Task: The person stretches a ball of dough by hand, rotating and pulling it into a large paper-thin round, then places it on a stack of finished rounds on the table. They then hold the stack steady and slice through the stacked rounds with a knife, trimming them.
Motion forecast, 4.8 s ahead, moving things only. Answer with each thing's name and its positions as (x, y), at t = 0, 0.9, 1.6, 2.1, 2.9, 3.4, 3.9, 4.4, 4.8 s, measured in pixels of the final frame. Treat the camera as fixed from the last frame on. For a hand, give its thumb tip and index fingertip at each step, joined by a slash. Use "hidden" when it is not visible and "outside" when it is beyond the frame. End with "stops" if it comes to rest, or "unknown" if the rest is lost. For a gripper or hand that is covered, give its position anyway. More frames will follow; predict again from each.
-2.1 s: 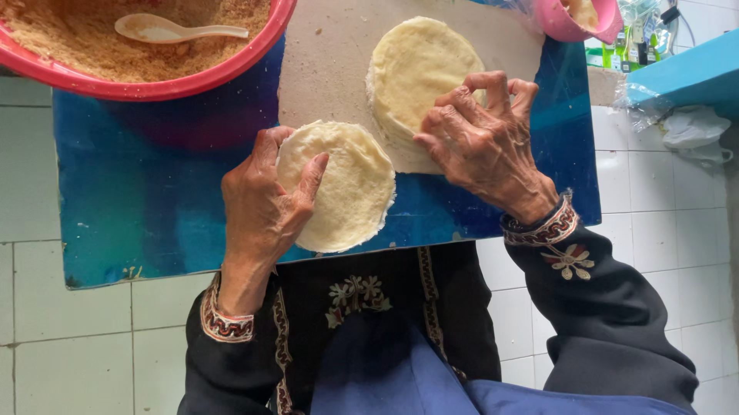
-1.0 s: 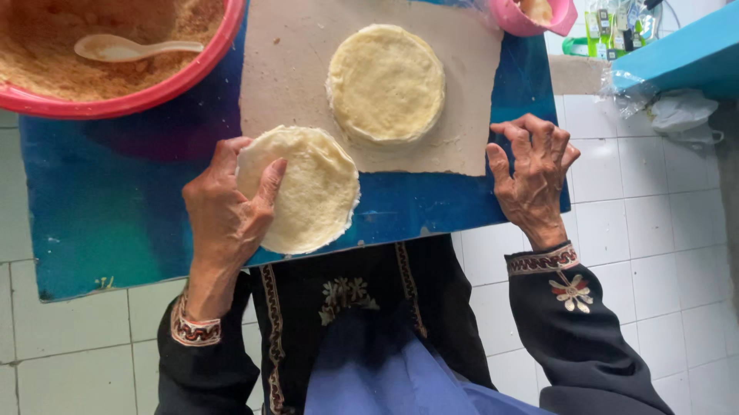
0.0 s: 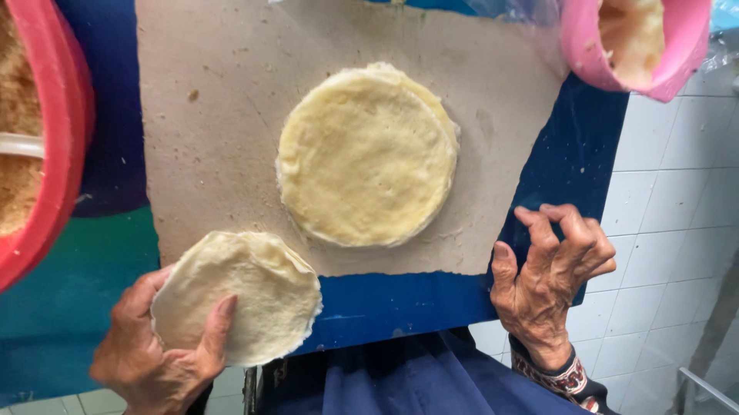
thin bunch of round dough wrappers: (237, 297) (291, 303) (347, 304) (318, 247) (320, 256) (256, 251) (292, 277) (310, 292) (315, 293)
single round dough wrapper: hidden hidden hidden hidden hidden (320, 240) (396, 269) (415, 275) (447, 245)
left hand: (234, 292)/(163, 273) (261, 308)/(241, 296) (264, 354)/(302, 301) (317, 261)/(295, 231) (317, 277)/(291, 259) (219, 272)/(213, 252) (249, 282)/(247, 262) (263, 297)/(258, 278) (277, 292)/(268, 276)
right hand: (495, 240)/(518, 213) (484, 222)/(496, 210) (378, 299)/(374, 259) (342, 249)/(325, 239) (334, 260)/(331, 240) (363, 237)/(359, 225) (454, 251)/(449, 237) (457, 264)/(451, 237) (518, 221)/(519, 202)

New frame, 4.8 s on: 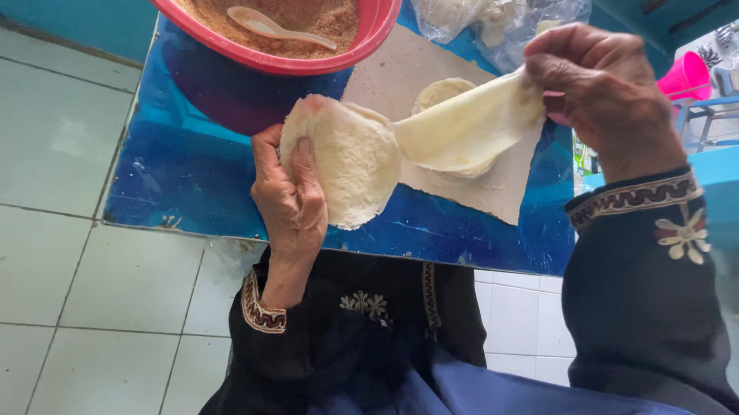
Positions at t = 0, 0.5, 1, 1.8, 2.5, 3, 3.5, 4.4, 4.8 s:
thin bunch of round dough wrappers: (341, 160) (352, 167) (344, 169) (347, 166) (349, 167) (366, 145) (380, 140) (356, 144) (356, 144)
single round dough wrapper: (473, 124) (468, 166) (509, 166) (469, 113) stops
left hand: (305, 139)/(294, 131) (313, 141)/(309, 129) (316, 141)/(310, 132) (322, 137)/(314, 126) (319, 142)/(322, 126) (330, 172)/(346, 127) (354, 169)/(365, 144) (333, 161)/(340, 160) (337, 162)/(340, 161)
right hand: (541, 64)/(537, 58) (511, 159)/(504, 151) (562, 151)/(556, 152) (513, 78)/(507, 71) (481, 139)/(486, 120) (355, 184)/(364, 170) (351, 191)/(376, 169) (354, 169)/(362, 170) (350, 176)/(364, 157)

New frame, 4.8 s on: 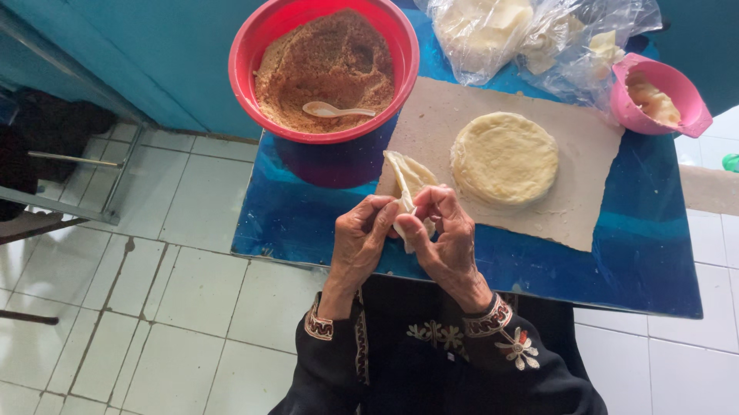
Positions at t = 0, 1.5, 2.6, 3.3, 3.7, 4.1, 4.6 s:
thin bunch of round dough wrappers: (410, 190) (404, 201) (395, 204) (382, 214) (387, 214) (395, 220) (390, 217)
left hand: (396, 206)/(401, 205) (401, 215)/(386, 191) (386, 190)/(377, 182) (395, 203)/(371, 169) (377, 175)/(377, 177) (388, 183)/(384, 182) (382, 177)/(375, 178)
right hand: (402, 217)/(415, 201) (407, 203)/(411, 198) (414, 209)/(420, 193) (404, 214)/(403, 201) (413, 208)/(414, 199) (409, 206)/(409, 193) (439, 207)/(432, 196)

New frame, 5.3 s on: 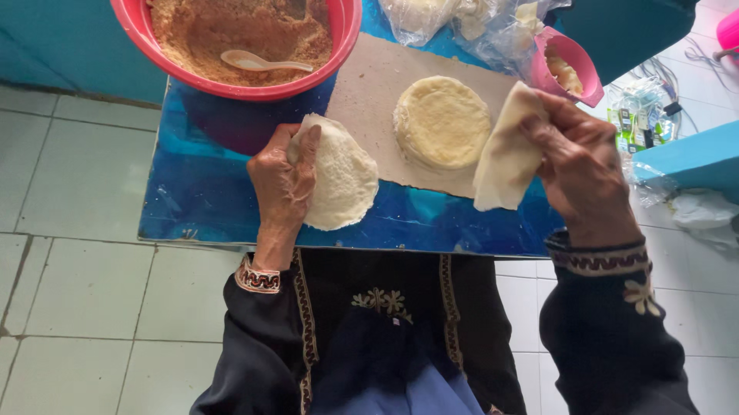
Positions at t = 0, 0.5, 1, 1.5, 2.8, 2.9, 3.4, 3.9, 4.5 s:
thin bunch of round dough wrappers: (335, 173) (337, 176) (336, 179) (339, 180) (355, 158) (357, 159) (352, 158) (360, 151) (357, 152)
single round dough wrapper: (508, 148) (445, 119) stops
left hand: (319, 128)/(310, 131) (322, 132)/(311, 135) (324, 135)/(312, 139) (326, 135)/(315, 140) (346, 159)/(338, 138) (351, 164)/(340, 141) (345, 158)/(341, 151) (367, 186)/(350, 147) (359, 172)/(349, 158)
right hand: (530, 119)/(520, 96) (480, 103)/(476, 84) (481, 132)/(495, 94) (449, 162)/(456, 156) (345, 193)/(358, 158) (352, 186)/(362, 158) (355, 192)/(359, 181) (362, 186)/(359, 184) (376, 175)/(372, 176)

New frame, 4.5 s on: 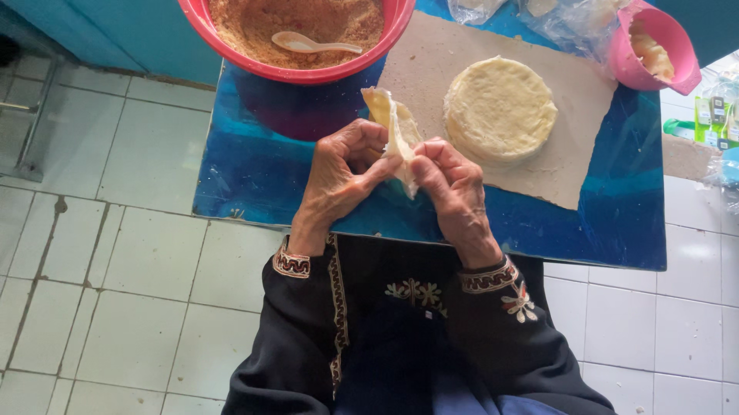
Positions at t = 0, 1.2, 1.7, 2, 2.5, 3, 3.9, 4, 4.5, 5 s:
thin bunch of round dough wrappers: (397, 138) (401, 163) (401, 159) (399, 156) (389, 159) (382, 173) (395, 158) (394, 156) (390, 155) (384, 155)
single round dough wrapper: hidden hidden hidden hidden (424, 155) (415, 170) (571, 84) (535, 74) (502, 99) (492, 92)
left hand: (398, 159)/(388, 144) (397, 165)/(384, 148) (393, 147)/(387, 142) (377, 127)/(372, 124) (380, 132)/(379, 125) (395, 140)/(394, 130) (386, 124)/(377, 119) (384, 122)/(375, 116) (379, 120)/(370, 117) (376, 121)/(366, 115)
right hand: (415, 163)/(411, 164) (411, 157)/(418, 150) (424, 154)/(428, 136) (436, 144)/(438, 137) (441, 147)/(440, 131) (417, 154)/(424, 137) (617, 46)/(608, 39) (595, 25)/(582, 26) (538, 87)/(547, 64) (490, 139)/(498, 126)

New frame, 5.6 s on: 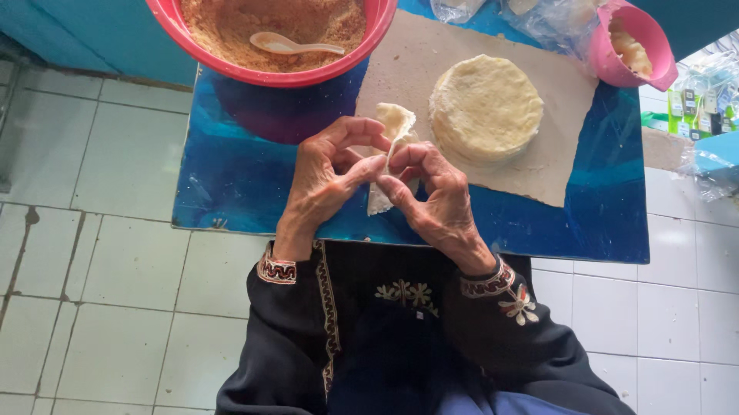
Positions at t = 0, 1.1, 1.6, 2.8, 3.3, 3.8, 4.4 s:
thin bunch of round dough wrappers: (390, 156) (382, 149) (388, 146) (375, 124) (379, 134) (379, 137) (377, 153)
left hand: (382, 161)/(380, 128) (381, 144)/(382, 148) (398, 173)/(386, 142) (378, 147)/(365, 137) (377, 152)/(372, 146) (388, 167)/(379, 157) (393, 181)/(387, 168)
right hand: (382, 181)/(392, 161) (383, 185)/(390, 149) (408, 155)/(406, 144) (390, 167)/(392, 155) (398, 159)/(393, 150) (403, 156)/(395, 155) (400, 162)/(394, 165)

